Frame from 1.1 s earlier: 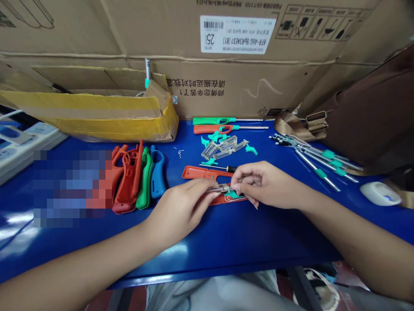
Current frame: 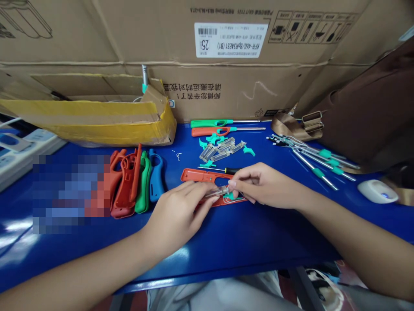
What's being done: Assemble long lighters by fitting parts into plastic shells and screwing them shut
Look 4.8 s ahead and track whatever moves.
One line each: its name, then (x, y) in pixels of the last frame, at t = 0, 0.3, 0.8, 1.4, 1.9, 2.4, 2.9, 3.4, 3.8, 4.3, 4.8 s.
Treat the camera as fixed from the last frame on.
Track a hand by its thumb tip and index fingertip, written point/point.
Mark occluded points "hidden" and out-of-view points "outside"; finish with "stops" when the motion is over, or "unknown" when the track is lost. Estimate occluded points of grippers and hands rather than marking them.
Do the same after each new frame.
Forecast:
clear lighter fuel tank: (217, 192) (216, 189) (216, 190) (218, 190) (215, 188) (215, 187) (215, 190) (212, 189) (213, 196) (211, 200) (212, 200)
left hand: (215, 199)/(218, 193) (214, 196)/(216, 189) (215, 197)/(219, 191) (215, 198)/(218, 190) (214, 195)/(217, 186) (212, 194)/(216, 185) (214, 197)/(219, 190) (210, 194)/(215, 188) (213, 201)/(219, 195) (211, 204)/(215, 200) (209, 201)/(213, 200)
right hand: (225, 188)/(233, 197) (228, 187)/(228, 191) (227, 189)/(228, 193) (226, 186)/(234, 194) (229, 183)/(231, 188) (228, 184)/(229, 188) (226, 186)/(228, 191) (229, 202)/(223, 185) (234, 204)/(229, 192) (239, 200)/(231, 190) (244, 196)/(228, 189)

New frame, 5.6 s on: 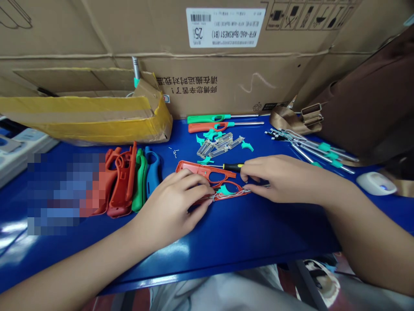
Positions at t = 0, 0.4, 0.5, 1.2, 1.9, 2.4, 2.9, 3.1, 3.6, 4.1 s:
red lighter body with teal trigger and metal nozzle: (218, 194) (219, 195) (218, 196) (218, 198) (218, 198) (218, 198) (218, 198) (218, 198) (218, 192) (218, 186)
red lighter cover half: (201, 170) (201, 170) (201, 170) (206, 173) (211, 180) (214, 195) (214, 196) (215, 195) (215, 190) (214, 184)
left hand: (210, 198)/(218, 196) (210, 201)/(220, 198) (211, 201)/(220, 198) (209, 204)/(211, 197) (208, 191)/(210, 177) (209, 204)/(212, 193) (210, 204)/(209, 196) (209, 204)/(208, 197) (212, 198)/(211, 191) (206, 191)/(208, 187)
right hand: (247, 187)/(251, 187) (244, 194)/(248, 195) (244, 193)/(246, 196) (233, 180)/(233, 181) (234, 175)/(232, 169) (232, 203)/(223, 188) (230, 202)/(223, 190) (228, 202)/(223, 192) (226, 196)/(221, 188) (229, 190)/(232, 187)

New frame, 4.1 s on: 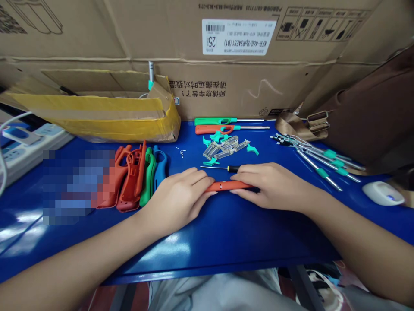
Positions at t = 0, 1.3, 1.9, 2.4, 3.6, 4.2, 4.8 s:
red lighter body with teal trigger and metal nozzle: (223, 187) (221, 200) (222, 186) (222, 187) (217, 184) (213, 187) (212, 185)
red lighter cover half: (222, 184) (220, 199) (221, 184) (222, 185) (215, 183) (211, 186) (211, 185)
left hand: (212, 190)/(213, 187) (225, 213)/(229, 201) (217, 198)/(221, 184) (215, 194)/(216, 186) (219, 190)/(211, 200) (224, 190)/(213, 203) (217, 194)/(216, 191)
right hand: (235, 191)/(237, 189) (235, 204)/(227, 197) (247, 185)/(246, 187) (239, 193)/(244, 188) (243, 186)/(234, 184) (245, 183)/(237, 179) (246, 179)/(238, 178)

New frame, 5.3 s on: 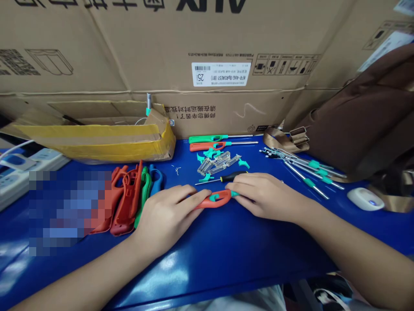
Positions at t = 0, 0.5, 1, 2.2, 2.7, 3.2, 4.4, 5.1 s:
red lighter body with teal trigger and metal nozzle: (210, 201) (210, 204) (212, 198) (214, 136) (214, 136) hidden hidden (210, 137)
left hand: (205, 205)/(208, 193) (207, 211)/(210, 199) (209, 208)/(212, 190) (210, 141)/(210, 132) (206, 141)/(205, 133) unknown
right hand: (233, 197)/(228, 195) (235, 200)/(239, 203) (238, 194)/(242, 197) (231, 194)/(224, 197) (230, 195)/(225, 198) (230, 196)/(225, 199) (230, 196)/(226, 199) (232, 192)/(225, 194)

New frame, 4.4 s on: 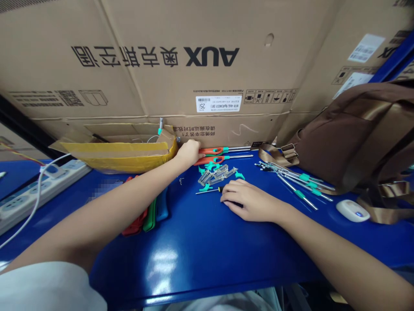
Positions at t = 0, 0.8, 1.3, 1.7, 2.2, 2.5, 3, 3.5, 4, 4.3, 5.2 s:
pair of empty red shell halves: (136, 225) (136, 225) (147, 203) (154, 188) (151, 196) (155, 192) (167, 186) (208, 225) stops
blue lighter shell: (162, 206) (162, 206) (162, 206) (162, 206) (162, 206) (162, 206) (162, 206) (162, 206) (177, 189) (174, 188) (164, 200)
right hand: (226, 204)/(222, 207) (228, 200)/(222, 202) (226, 201)/(220, 201) (226, 204)/(220, 205) (225, 206)/(219, 208) (226, 206)/(220, 208) (224, 204)/(214, 200) (224, 217)/(220, 214) (227, 219)/(225, 220) stops

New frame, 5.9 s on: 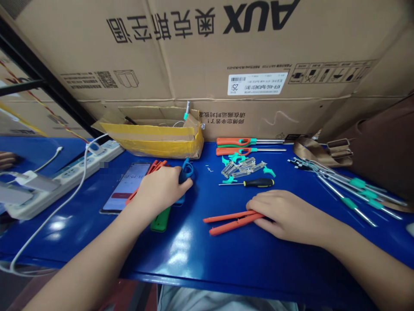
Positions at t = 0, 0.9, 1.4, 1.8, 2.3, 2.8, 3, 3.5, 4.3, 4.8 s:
pair of empty red shell halves: (234, 222) (234, 222) (234, 222) (234, 222) (234, 222) (234, 222) (234, 222) (234, 222) (236, 204) (236, 208)
blue lighter shell: (185, 180) (185, 196) (185, 196) (184, 199) (183, 203) (185, 205) (185, 204) (185, 205) (185, 194) (190, 181)
left hand: (190, 178)/(180, 180) (190, 166)/(189, 162) (186, 168)/(194, 163) (195, 167)/(196, 164) (201, 173)/(201, 166) (197, 173)/(198, 167) (198, 173)/(201, 169) (198, 173)/(202, 166) (194, 188)/(191, 172) (230, 222)/(229, 213)
right hand: (254, 217)/(252, 218) (254, 217)/(254, 220) (254, 217)/(254, 220) (254, 217)/(254, 220) (255, 218)/(254, 221) (255, 218)/(254, 221) (254, 218)/(253, 221) (255, 218)/(253, 220) (256, 202)/(253, 202) (257, 209)/(245, 195)

